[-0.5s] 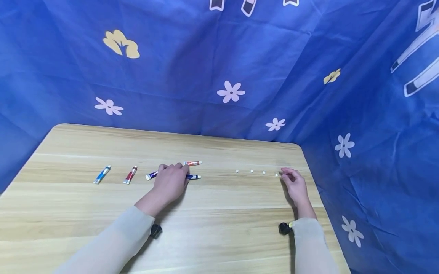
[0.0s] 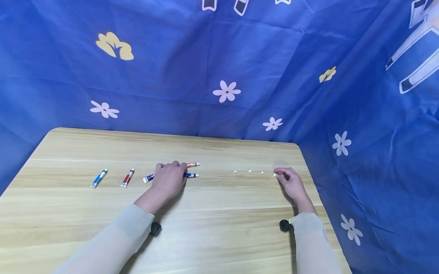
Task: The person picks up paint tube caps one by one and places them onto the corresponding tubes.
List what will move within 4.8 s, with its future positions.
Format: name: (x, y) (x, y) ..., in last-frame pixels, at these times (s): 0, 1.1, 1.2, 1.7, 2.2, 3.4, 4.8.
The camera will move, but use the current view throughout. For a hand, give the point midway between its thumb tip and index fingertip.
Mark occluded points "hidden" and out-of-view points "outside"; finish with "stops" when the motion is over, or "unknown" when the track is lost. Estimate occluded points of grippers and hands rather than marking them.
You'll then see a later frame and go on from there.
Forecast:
small white tube cap: (275, 174) (274, 174) (275, 175) (275, 174) (278, 173) (288, 169) (288, 168)
left hand: (173, 176) (161, 171) (156, 170) (127, 167) (94, 172) (81, 180) (90, 186)
right hand: (266, 173) (264, 174) (264, 174) (265, 173) (268, 171) (277, 169) (278, 167)

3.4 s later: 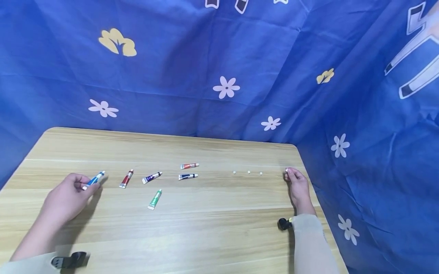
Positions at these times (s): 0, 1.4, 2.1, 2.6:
light blue paint tube: (94, 180) (100, 187) (114, 195) (126, 195)
small white tube cap: (287, 170) (288, 170) (273, 169) (259, 173)
left hand: (79, 183) (88, 189) (102, 197) (113, 197)
right hand: (276, 170) (278, 168) (263, 168) (250, 173)

